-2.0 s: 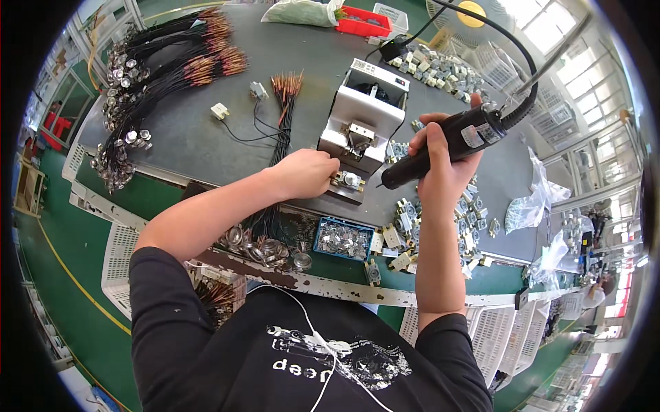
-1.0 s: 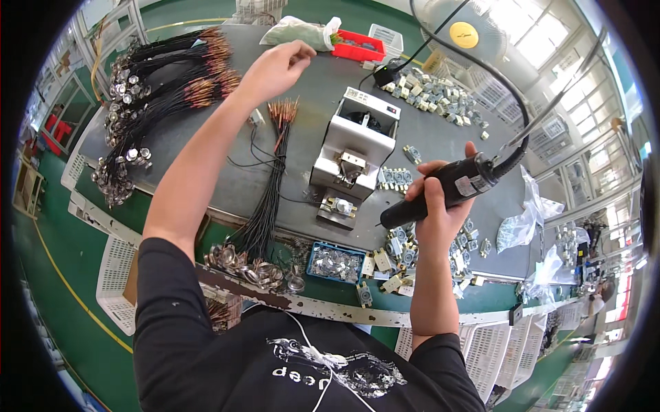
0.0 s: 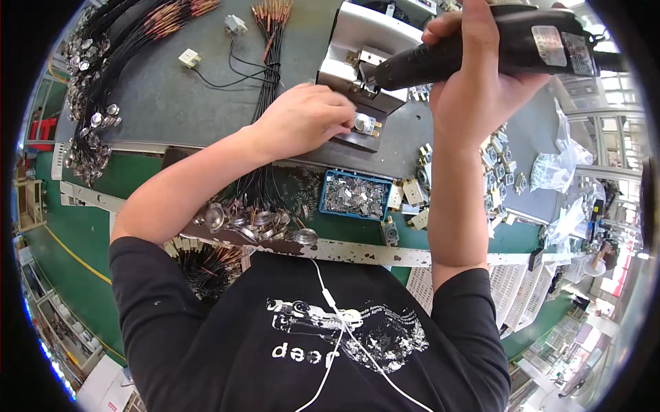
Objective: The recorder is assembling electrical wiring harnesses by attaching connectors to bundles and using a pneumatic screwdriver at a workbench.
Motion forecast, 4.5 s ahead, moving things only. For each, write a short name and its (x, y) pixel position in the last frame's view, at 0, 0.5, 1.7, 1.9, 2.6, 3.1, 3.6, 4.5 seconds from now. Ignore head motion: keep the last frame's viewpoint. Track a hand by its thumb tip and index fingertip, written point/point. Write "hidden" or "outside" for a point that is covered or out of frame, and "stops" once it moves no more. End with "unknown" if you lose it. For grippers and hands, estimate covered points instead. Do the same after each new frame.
black powered screwdriver: (485, 49) (452, 25) (398, 46) (444, 57) (415, 85) (428, 93) (410, 96) (372, 90)
right hand: (514, 35)/(506, 13) outside outside (398, 14)/outside (424, 11)/(455, 2) (441, 16)/(472, 13) (412, 19)/outside (343, 24)/outside

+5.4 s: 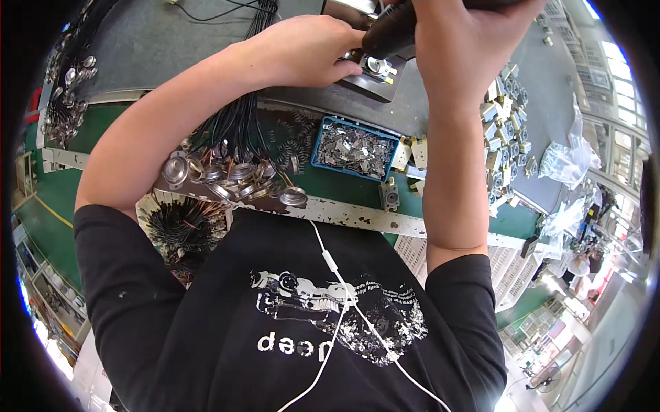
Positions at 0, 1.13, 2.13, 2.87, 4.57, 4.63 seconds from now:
black powered screwdriver: (404, 26) (522, 33) (531, 8) (531, 8) (530, 58) (525, 52)
thermostat switch block with brass terminals: (376, 68) (367, 85) outside outside (380, 68) (374, 69)
round metal cap with black wire: (374, 65) (361, 82) outside hidden (378, 64) (371, 65)
left hand: (354, 70)/(349, 52) (345, 91)/(368, 77) outside outside (363, 75)/(380, 59) (359, 75)/(371, 57)
right hand: outside outside (499, 68)/(553, 62) (486, 94)/(509, 69) unknown

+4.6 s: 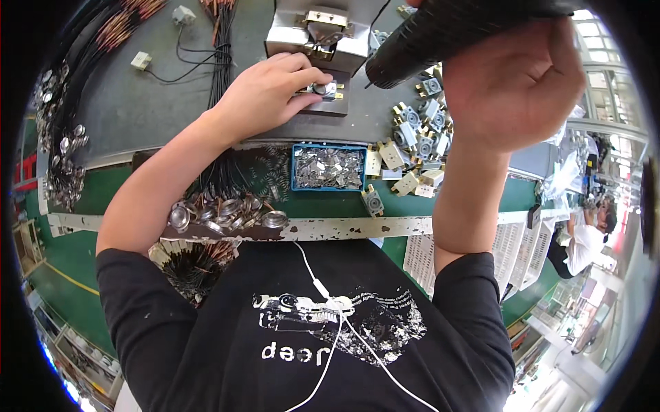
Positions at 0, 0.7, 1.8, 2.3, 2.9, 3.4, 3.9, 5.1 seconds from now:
black powered screwdriver: (443, 27) (428, 23) (415, 18) (422, 27) (479, 53) (406, 8) (380, 1) (382, 9)
thermostat switch block with brass terminals: (325, 90) (321, 91) (321, 91) (323, 92) (306, 92) stops
left hand: (315, 98)/(322, 80) (318, 99)/(327, 81) (318, 96)/(329, 80) (314, 100)/(328, 83) outside (313, 99)/(308, 79) (316, 102)/(316, 80) (318, 102)/(323, 80)
right hand: (578, 26)/outside outside outside (445, 33)/(443, 6) (488, 2)/outside outside (311, 4)/outside (360, 26)/outside

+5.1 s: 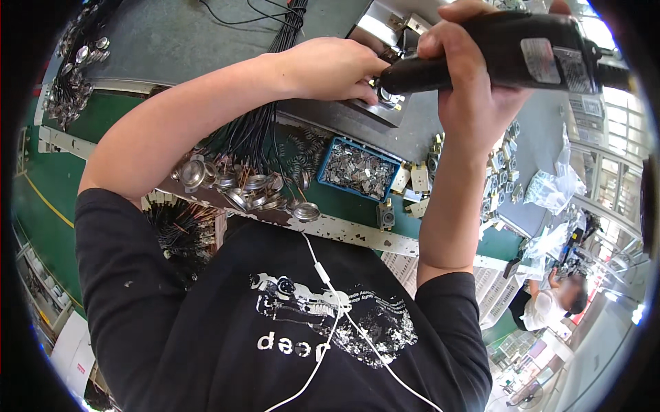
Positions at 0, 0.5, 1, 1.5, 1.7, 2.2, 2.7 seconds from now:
black powered screwdriver: (490, 58) (496, 70) (537, 84) (515, 54) stops
round metal cap with black wire: (388, 96) (384, 94) (387, 86) (384, 78) (384, 84) (373, 98) (359, 109)
left hand: (371, 103)/(380, 84) (368, 99)/(363, 86) (365, 88)/(373, 72) (357, 71)/(359, 62) (358, 75)/(358, 65) (345, 92)/(349, 82) (312, 65)/(315, 57)
right hand: (481, 69)/(498, 52) (449, 45)/(457, 20) (562, 80)/(597, 96) (376, 96)/(383, 71) (375, 101)/(382, 77) (366, 115)/(373, 97) (364, 125)/(360, 108)

